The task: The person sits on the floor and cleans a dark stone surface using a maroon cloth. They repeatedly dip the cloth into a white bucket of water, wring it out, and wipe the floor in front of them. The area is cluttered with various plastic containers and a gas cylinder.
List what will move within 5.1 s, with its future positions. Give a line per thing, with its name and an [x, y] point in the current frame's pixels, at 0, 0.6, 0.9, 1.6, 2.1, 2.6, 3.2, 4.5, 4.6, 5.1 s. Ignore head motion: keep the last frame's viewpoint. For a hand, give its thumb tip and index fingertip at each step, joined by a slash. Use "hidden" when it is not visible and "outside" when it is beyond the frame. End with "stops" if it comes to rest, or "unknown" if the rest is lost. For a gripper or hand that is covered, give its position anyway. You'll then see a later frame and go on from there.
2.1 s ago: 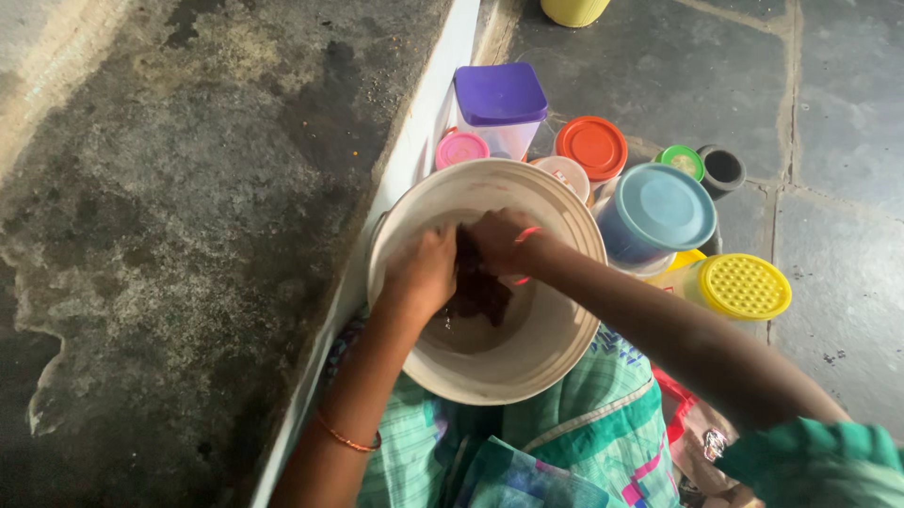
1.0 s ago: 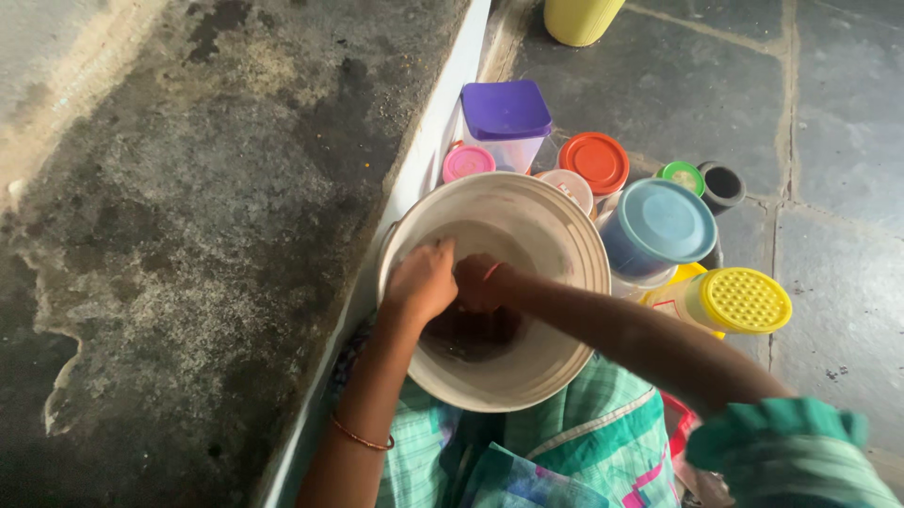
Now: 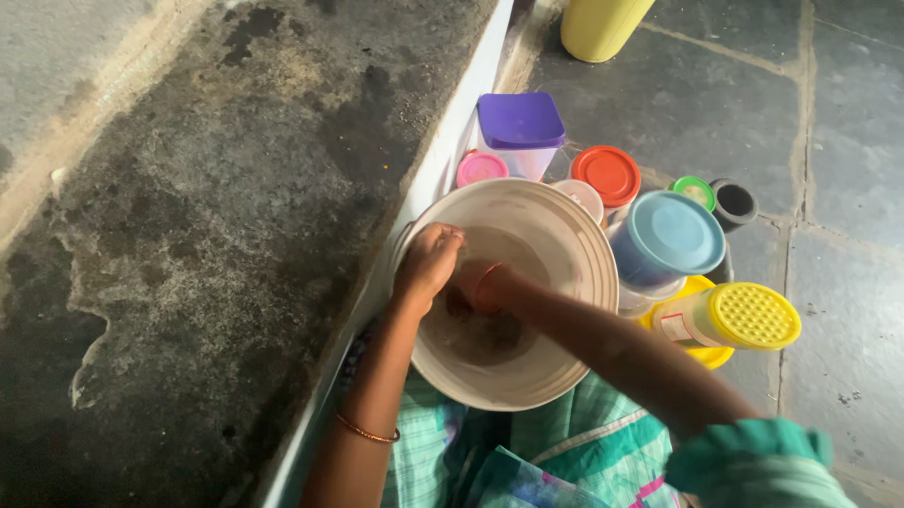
maroon cloth: [466, 308] [490, 292] [574, 253] [525, 316] [523, 315] [533, 301] [496, 281] [239, 252] stops
white bucket: [506, 294] [506, 294] [506, 294] [506, 294] [506, 294] [506, 294] [506, 294] [469, 289] [467, 289] [492, 302]
left hand: [458, 234]/[460, 238] [450, 221]/[458, 238] [463, 244]/[481, 258] [516, 237]/[514, 247] [516, 230]/[513, 249] [509, 229]/[515, 251] [450, 211]/[444, 211] [379, 289]/[360, 297] [377, 286]/[361, 295] [356, 273]/[346, 275]
right hand: [481, 313]/[461, 302] [512, 265]/[482, 246] [621, 169]/[609, 121] [534, 238]/[515, 236] [531, 240]/[499, 243] [523, 251]/[490, 263] [514, 218]/[476, 229] [568, 270]/[588, 264] [567, 271]/[584, 264] [640, 296]/[646, 270]

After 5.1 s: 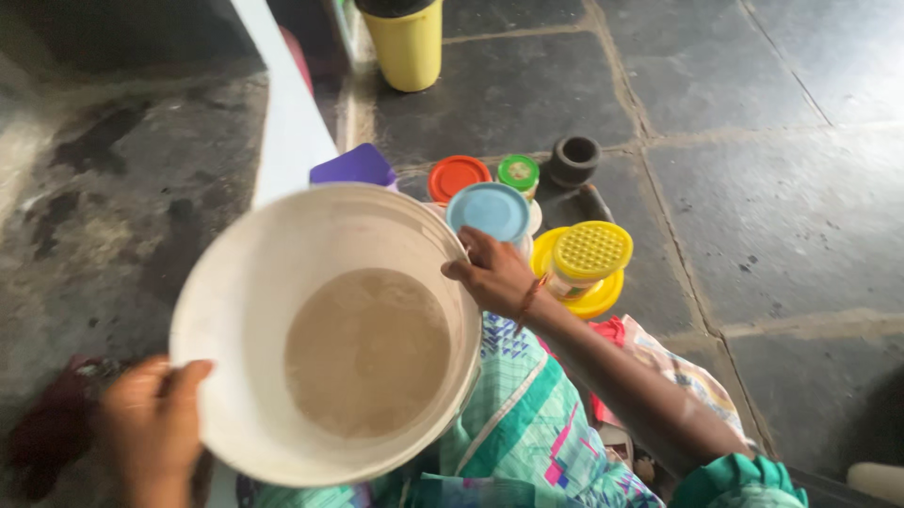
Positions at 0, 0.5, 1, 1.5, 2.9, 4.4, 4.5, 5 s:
maroon cloth: [59, 421] hidden hidden hidden hidden [45, 365] [48, 367] [17, 364]
white bucket: [332, 333] [581, 228] [821, 188] [741, 267] [726, 257] hidden hidden hidden
left hand: [205, 367]/[203, 373] [350, 207]/[352, 216] [670, 192]/[655, 194] [649, 269]/[641, 259] [681, 299]/[661, 259] [146, 365]/[89, 348] [149, 369]/[84, 351] [129, 364]/[110, 352]
right hand: [448, 268]/[455, 243] [751, 180]/[723, 145] outside [824, 276]/[834, 279] [776, 291]/[815, 281] [170, 339]/[156, 315] [173, 338]/[159, 315] [132, 276]/[134, 266]

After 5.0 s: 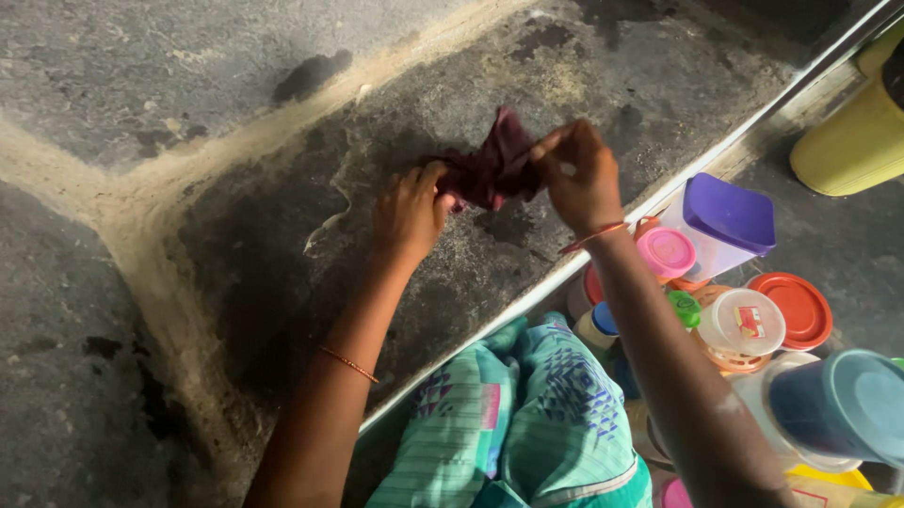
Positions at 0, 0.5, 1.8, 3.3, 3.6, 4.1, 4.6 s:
maroon cloth: [490, 169] [483, 110] [426, 236] [366, 102] [396, 126] [407, 90] [473, 70]
left hand: [442, 196]/[441, 176] [351, 112]/[356, 112] [418, 223]/[386, 189] [379, 126]/[346, 97] [411, 152]/[377, 127] [410, 111]/[378, 87] [476, 87]/[456, 63]
right hand: [537, 152]/[546, 146] [655, 44]/[661, 29] [457, 213]/[448, 185] [383, 113]/[374, 79] [415, 153]/[408, 120] [419, 116]/[409, 88] [488, 93]/[490, 62]

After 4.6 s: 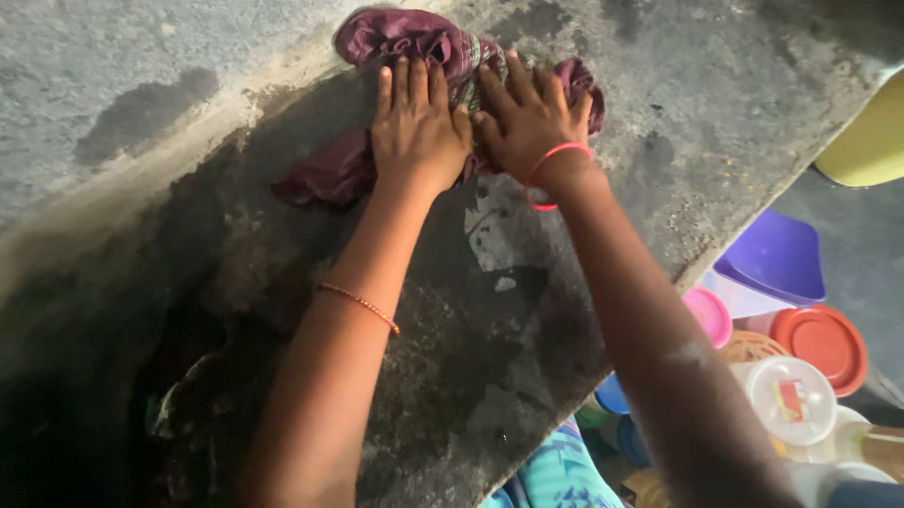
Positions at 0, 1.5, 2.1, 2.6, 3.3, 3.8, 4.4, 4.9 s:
maroon cloth: [459, 82] [593, 163] [466, 61] [458, 21] [568, 54] outside outside [754, 43]
left hand: [463, 110]/[432, 66] [603, 214]/[578, 153] [460, 86]/[451, 45] [457, 58]/[441, 24] [508, 76]/[482, 33] [526, 81]/[498, 39] [528, 80]/[504, 42] [511, 82]/[497, 47]
right hand: [481, 121]/[485, 69] [605, 219]/[609, 162] [467, 162]/[450, 70] [448, 52]/[434, 13] [535, 131]/[528, 81] [549, 3]/outside outside [744, 79]/[749, 41]

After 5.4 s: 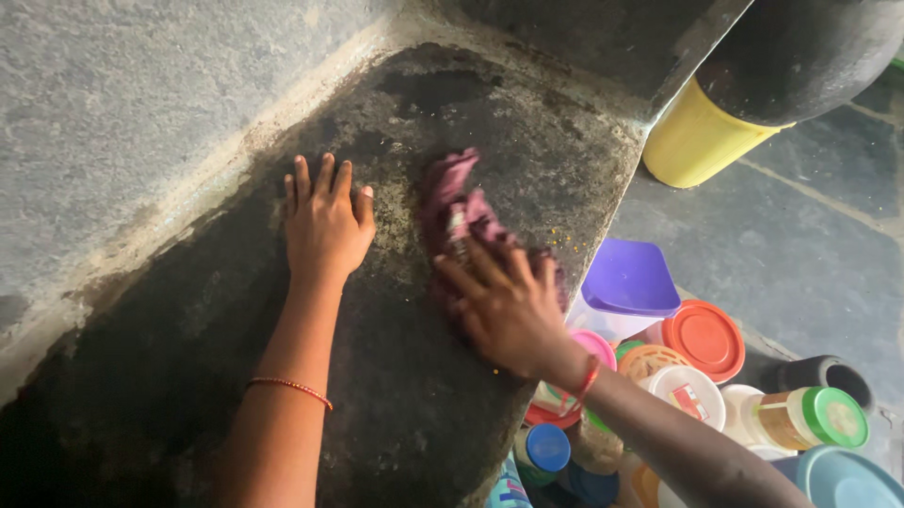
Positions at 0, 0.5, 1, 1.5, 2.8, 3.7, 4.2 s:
maroon cloth: [480, 240] [450, 137] [568, 135] [387, 311] [22, 394] outside outside
left hand: [367, 190]/[346, 163] [362, 191]/[348, 170] [356, 191]/[346, 169] [361, 303]/[342, 263] outside outside outside
right hand: [466, 300]/[447, 251] [453, 168]/[437, 140] [551, 179]/[553, 147] [359, 409]/[343, 363] [26, 456]/outside outside outside

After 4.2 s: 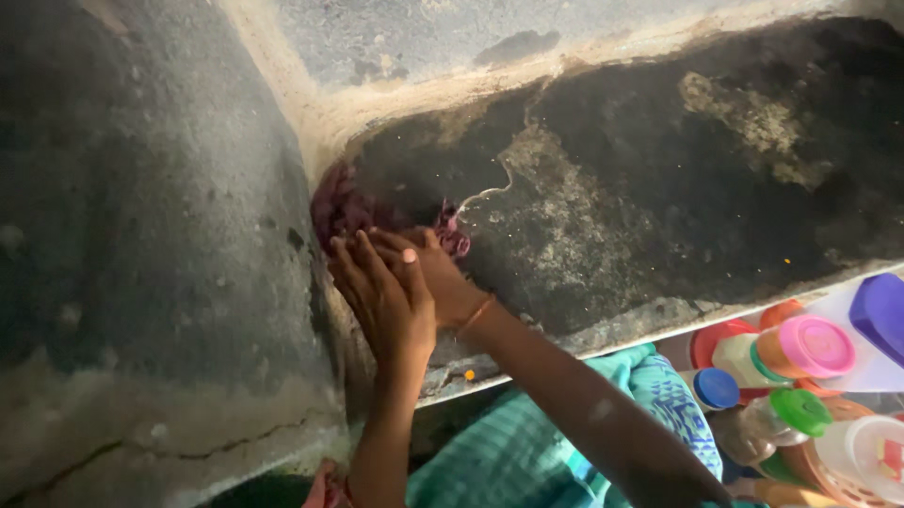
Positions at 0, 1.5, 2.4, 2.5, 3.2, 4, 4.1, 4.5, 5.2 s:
maroon cloth: [381, 223] [501, 232] [377, 150] [376, 142] [541, 90] [620, 102] [631, 87] [724, 90] [788, 178]
left hand: [414, 254]/[360, 231] [445, 239]/[439, 227] [357, 148]/[348, 153] [357, 149]/[348, 152] [522, 127]/[513, 99] [609, 134]/[591, 99] [623, 125]/[604, 93] [713, 104]/[696, 78] [726, 208]/[747, 176]
right hand: [376, 298]/[355, 253] [495, 282]/[472, 244] [367, 194]/[349, 155] [363, 177]/[347, 153] [544, 115]/[530, 91] [609, 133]/[601, 98] [624, 115]/[615, 81] [719, 97]/[716, 69] [751, 212]/[766, 170]

